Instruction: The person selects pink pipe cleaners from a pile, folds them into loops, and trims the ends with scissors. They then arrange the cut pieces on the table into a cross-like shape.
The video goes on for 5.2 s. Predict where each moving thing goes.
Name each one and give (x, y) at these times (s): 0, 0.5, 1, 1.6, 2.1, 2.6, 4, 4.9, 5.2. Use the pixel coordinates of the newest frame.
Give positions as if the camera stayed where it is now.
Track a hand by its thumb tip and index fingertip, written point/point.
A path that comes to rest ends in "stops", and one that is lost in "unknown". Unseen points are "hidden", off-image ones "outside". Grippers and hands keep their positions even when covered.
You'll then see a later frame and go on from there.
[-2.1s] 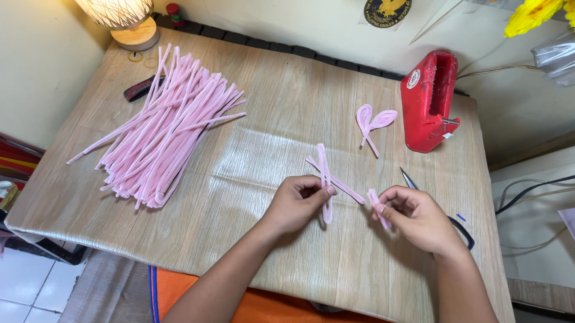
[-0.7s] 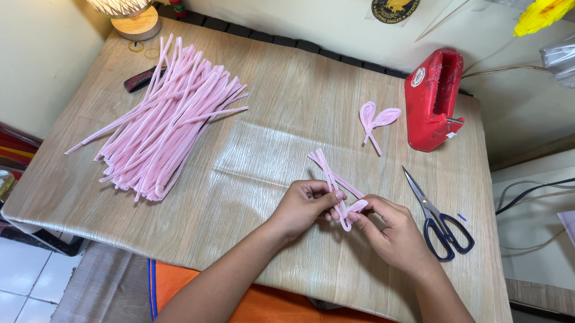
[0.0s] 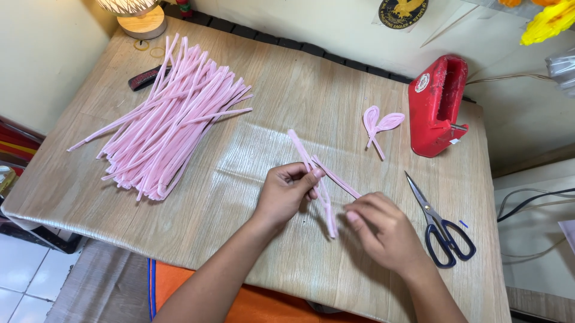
black-handled scissors: (435, 219) (435, 219) (435, 219) (436, 217) (428, 213) (400, 216) (379, 218) stops
long folded pink pipe cleaner: (313, 172) (325, 183) (331, 190) (325, 177) (328, 174) (318, 162) (319, 168) (325, 171) (325, 171)
short folded pink pipe cleaner: (330, 222) (332, 233) (343, 229) (340, 215) (343, 212) (349, 200) (334, 205) (344, 215) (344, 212)
pink pipe cleaner piece: (337, 179) (352, 168) (335, 179) (327, 168) (332, 161) (319, 149) (324, 153) (331, 156) (331, 155)
left hand: (321, 172)/(322, 179) (334, 189)/(334, 194) (339, 185)/(342, 185) (329, 171)/(332, 170) (334, 168)/(337, 163) (317, 158)/(325, 151) (325, 163)/(330, 159) (326, 167)/(335, 164) (325, 168)/(334, 164)
right hand: (349, 217)/(342, 211) (362, 195)/(361, 199) (351, 203)/(350, 198) (441, 233)/(450, 237) (432, 235)/(446, 243) (386, 241)/(409, 221) (366, 248)/(388, 222) (359, 234)/(381, 223) (361, 241)/(377, 223)

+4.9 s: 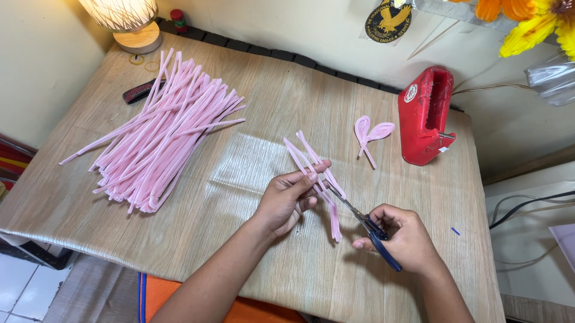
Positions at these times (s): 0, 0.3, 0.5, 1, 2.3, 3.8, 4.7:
black-handled scissors: (368, 224) (369, 227) (369, 226) (368, 228) (411, 204) stops
long folded pink pipe cleaner: (316, 181) (316, 181) (317, 181) (314, 184) (325, 201) (338, 221) (336, 208)
short folded pink pipe cleaner: (335, 224) (335, 222) (336, 222) (339, 227) (328, 239) (327, 252) (321, 242)
pink pipe cleaner piece: (322, 166) (321, 164) (321, 164) (320, 166) (339, 187) (325, 179) (325, 179)
left hand: (316, 177)/(326, 173) (316, 178)/(325, 174) (316, 179)/(326, 173) (316, 181)/(327, 174) (329, 193)/(335, 192) (351, 224)/(359, 227) (342, 208)/(351, 212)
right hand: (352, 244)/(374, 232) (354, 250)/(369, 232) (353, 248)/(370, 233) (355, 254)/(373, 235) (373, 220)/(378, 197) (346, 202)/(340, 202) (358, 197)/(354, 191)

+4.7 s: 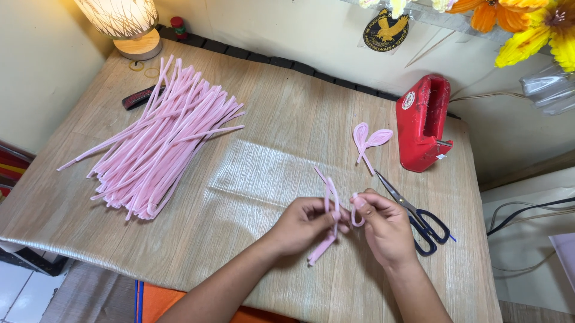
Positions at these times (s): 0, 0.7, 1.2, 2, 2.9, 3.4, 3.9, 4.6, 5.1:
long folded pink pipe cleaner: (335, 215) (335, 210) (334, 209) (345, 212) (335, 205) (324, 217) (313, 197) (312, 201) (305, 194)
left hand: (342, 215)/(350, 219) (346, 215)/(349, 230) (346, 216)/(349, 230) (342, 217)/(339, 225) (341, 204)/(339, 233) (331, 198)/(342, 218) (316, 184)/(320, 198) (320, 187)/(323, 199) (311, 178)/(318, 186)
right hand: (358, 204)/(353, 198) (349, 207)/(346, 202) (344, 209)/(342, 203) (350, 210)/(347, 202) (365, 191)/(365, 184) (353, 204)/(349, 203) (345, 218)/(346, 211) (334, 217)/(336, 213) (334, 219)/(332, 212)

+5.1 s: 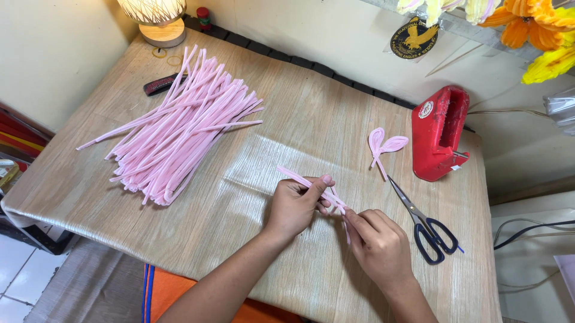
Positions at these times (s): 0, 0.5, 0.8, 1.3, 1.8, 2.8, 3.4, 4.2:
long folded pink pipe cleaner: (321, 192) (327, 195) (335, 206) (338, 213) (364, 203) (342, 224) (341, 207) (343, 205)
left hand: (329, 177)/(335, 185) (332, 179)/(341, 187) (345, 194)/(350, 198) (325, 171)/(336, 184) (355, 222)/(366, 215) (354, 238)/(361, 233) (351, 213)/(352, 217) (351, 209)/(350, 209)
right hand: (348, 219)/(347, 213) (355, 217)/(357, 214) (349, 230)/(378, 214) (352, 232)/(356, 250) (367, 221)/(360, 235) (351, 240)/(340, 245) (350, 228)/(341, 225) (353, 220)/(353, 213)

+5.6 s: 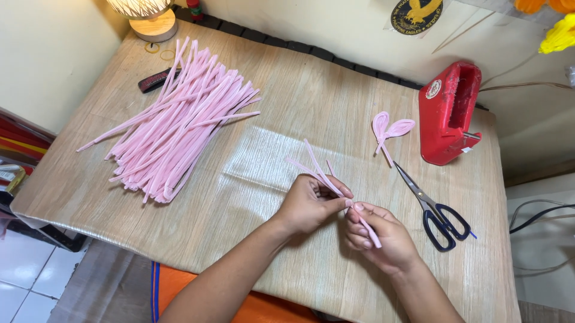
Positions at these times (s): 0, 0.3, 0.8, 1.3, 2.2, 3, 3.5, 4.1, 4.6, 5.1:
long folded pink pipe cleaner: (341, 196) (337, 191) (332, 196) (332, 201) (336, 207) (334, 207) (335, 207) (336, 209) stops
left hand: (351, 201)/(350, 196) (341, 191)/(340, 183) (307, 156)/(303, 152) (324, 175)/(317, 141) (334, 231)/(332, 205) (334, 231)/(331, 222) (334, 230)/(336, 226) (334, 230)/(334, 228) (327, 221)/(336, 225) (327, 224)/(332, 227)
right hand: (356, 209)/(354, 222) (346, 211)/(344, 230) (346, 215)/(339, 214) (340, 222)/(341, 216) (337, 239)/(340, 223) (349, 234)/(342, 230) (350, 229)/(350, 234) (351, 228)/(354, 224) (349, 238)/(347, 230) (347, 236)/(344, 232)

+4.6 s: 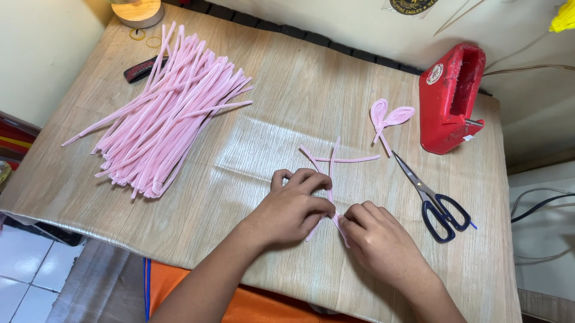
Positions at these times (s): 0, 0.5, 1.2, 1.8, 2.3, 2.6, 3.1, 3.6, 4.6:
left hand: (321, 214)/(331, 218) (322, 217)/(327, 220) (328, 231)/(330, 219) (328, 227)/(327, 218) (331, 227)/(324, 217) (332, 227)/(324, 219) (333, 229)/(325, 218) stops
right hand: (345, 231)/(343, 223) (343, 229)/(340, 225) (345, 228)/(342, 224) (344, 234)/(343, 227) (328, 240)/(338, 218) (331, 241)/(337, 219) (332, 242)/(337, 218) (335, 263)/(342, 224) (335, 248)/(337, 236)

